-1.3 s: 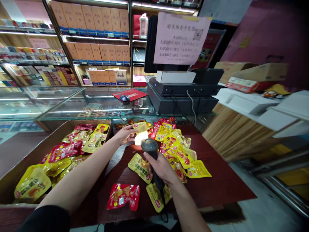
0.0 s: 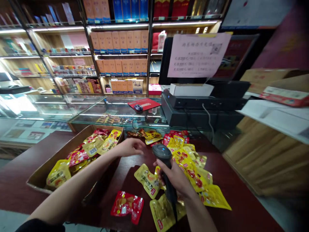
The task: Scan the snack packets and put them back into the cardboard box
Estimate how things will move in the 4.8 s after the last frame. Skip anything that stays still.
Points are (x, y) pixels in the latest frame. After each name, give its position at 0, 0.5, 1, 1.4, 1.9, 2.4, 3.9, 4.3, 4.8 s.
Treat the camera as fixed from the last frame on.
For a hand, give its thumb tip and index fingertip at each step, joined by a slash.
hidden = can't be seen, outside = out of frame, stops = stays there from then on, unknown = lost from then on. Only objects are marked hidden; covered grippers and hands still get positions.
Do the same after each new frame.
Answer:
black handheld barcode scanner: (166, 169) (175, 174) (171, 174) (165, 178) (159, 175) (157, 174) (156, 168) (156, 167) (183, 174)
pale yellow snack packet: (147, 180) (153, 184) (149, 158) (149, 146) (150, 142) (155, 145) (105, 123) (81, 149) (81, 149)
left hand: (142, 152)/(144, 148) (141, 193)/(155, 172) (150, 160)/(149, 161) (151, 146)/(152, 146) (151, 142)/(152, 141) (151, 143)/(152, 142) (106, 124)/(105, 123) (107, 131)/(106, 131) (161, 166)/(162, 157)
right hand: (157, 159)/(157, 163) (167, 165)/(167, 169) (163, 165)/(165, 168) (157, 169)/(159, 174) (151, 169)/(155, 171) (148, 168)/(152, 169) (146, 161)/(149, 165) (148, 159)/(148, 163) (174, 165)/(174, 168)

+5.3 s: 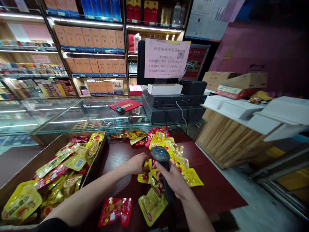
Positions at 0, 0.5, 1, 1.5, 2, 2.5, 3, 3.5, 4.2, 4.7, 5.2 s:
black handheld barcode scanner: (164, 169) (159, 171) (150, 165) (144, 161) (145, 160) (146, 160) (138, 157) (151, 153) (159, 159) (156, 157) (155, 158)
bright yellow snack packet: (144, 173) (137, 153) (135, 145) (133, 148) (133, 148) (134, 147) (74, 140) (46, 168) stops
left hand: (147, 170)/(149, 164) (140, 150)/(137, 145) (136, 145)/(135, 138) (135, 148)/(136, 140) (135, 148)/(137, 141) (135, 146)/(135, 139) (76, 140)/(77, 133) (116, 138)/(115, 136) (134, 147)/(133, 147) (134, 150)/(129, 142) (134, 148)/(129, 142)
right hand: (156, 162)/(156, 166) (151, 164)/(152, 167) (142, 158)/(144, 161) (135, 154)/(138, 156) (136, 153)/(138, 155) (138, 153)/(140, 155) (128, 151)/(131, 155) (142, 146)/(144, 150) (152, 150)/(153, 155) (149, 149)/(150, 154) (148, 150)/(149, 155)

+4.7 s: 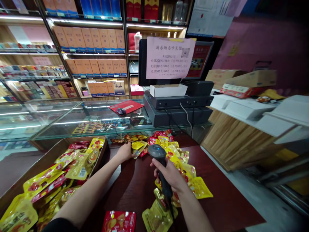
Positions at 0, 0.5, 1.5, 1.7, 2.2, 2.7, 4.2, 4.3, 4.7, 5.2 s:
black handheld barcode scanner: (161, 168) (160, 169) (153, 178) (154, 176) (156, 173) hidden hidden (138, 164) (142, 164) (123, 169)
small yellow snack packet: (138, 145) (137, 144) (136, 145) (132, 142) (136, 146) (128, 134) (129, 138) (129, 137) (122, 137) (29, 215)
left hand: (136, 156)/(131, 147) (136, 154)/(131, 147) (138, 143)/(136, 146) (137, 143)/(137, 143) (141, 145)/(144, 143) (132, 134)/(130, 134) (131, 135)/(132, 138) (131, 135)/(132, 138) (124, 133)/(124, 136) unknown
right hand: (153, 159)/(154, 164) (152, 160)/(153, 164) (144, 173)/(148, 173) (146, 170)/(149, 172) (147, 167)/(150, 169) unknown

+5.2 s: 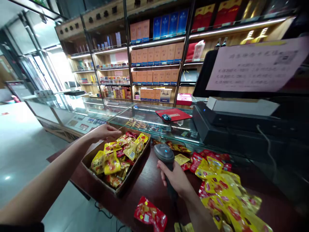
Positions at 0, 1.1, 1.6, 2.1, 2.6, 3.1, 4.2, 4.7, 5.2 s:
black handheld barcode scanner: (168, 168) (198, 186) (185, 187) (184, 188) (186, 188) (185, 181) (210, 182) (215, 187) (210, 202)
pale yellow snack packet: (182, 159) (177, 160) (181, 155) (181, 155) (181, 156) (146, 137) (119, 164) stops
small yellow snack packet: hidden hidden hidden hidden hidden hidden hidden (187, 157) (176, 166)
right hand: (159, 160)/(161, 166) (188, 175)/(190, 180) (177, 178)/(178, 180) (176, 179)/(178, 180) (177, 178)/(179, 180) (174, 172)/(177, 177) (199, 172)/(199, 177) (203, 174)/(204, 182) (201, 188)/(199, 194)

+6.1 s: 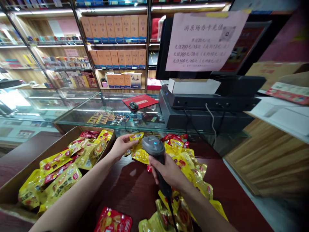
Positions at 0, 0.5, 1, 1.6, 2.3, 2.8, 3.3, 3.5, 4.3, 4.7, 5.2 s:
black handheld barcode scanner: (158, 162) (153, 162) (153, 161) (154, 163) (163, 159) (166, 155) (156, 160) (151, 164) (149, 166) stops
small yellow snack packet: (135, 142) (137, 141) (138, 141) (129, 141) (25, 191) hidden hidden hidden hidden hidden hidden
small yellow snack packet: (141, 156) (141, 156) (141, 156) (141, 156) (141, 156) (143, 157) (134, 137) stops
left hand: (138, 142)/(139, 137) (140, 143)/(141, 139) (140, 145)/(141, 141) (131, 137)/(131, 133) (119, 140)/(119, 136) (139, 158)/(142, 152) (138, 140)/(136, 138) stops
right hand: (148, 156)/(151, 163) (144, 157)/(146, 161) (144, 157)/(146, 162) (145, 158)/(146, 164) (154, 152)/(152, 157) (157, 148)/(157, 153) (147, 153)/(149, 159) (142, 157)/(145, 163) (139, 159)/(142, 165) stops

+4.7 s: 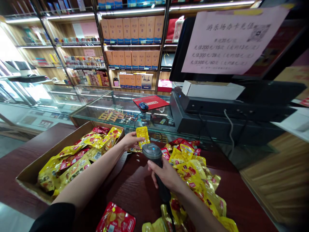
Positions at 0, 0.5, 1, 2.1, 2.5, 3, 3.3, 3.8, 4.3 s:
black handheld barcode scanner: (157, 169) (158, 169) (162, 168) (168, 162) (166, 163) (160, 167) stops
small yellow snack packet: (142, 136) (143, 137) (131, 133) (62, 153) stops
small gold foil snack packet: (135, 149) (135, 149) (135, 149) (140, 146) (140, 150) (142, 139) stops
left hand: (147, 139)/(144, 136) (147, 139)/(144, 136) (133, 135)/(131, 131) (138, 146)/(141, 143) (141, 151)/(141, 147) (144, 140)/(138, 137) (145, 141)/(139, 138) (145, 142)/(140, 139) (145, 142)/(141, 139)
right hand: (149, 161)/(151, 167) (149, 160)/(151, 166) (152, 159)/(154, 165) (159, 154)/(159, 162) (158, 154)/(158, 162) (151, 158)/(153, 166) stops

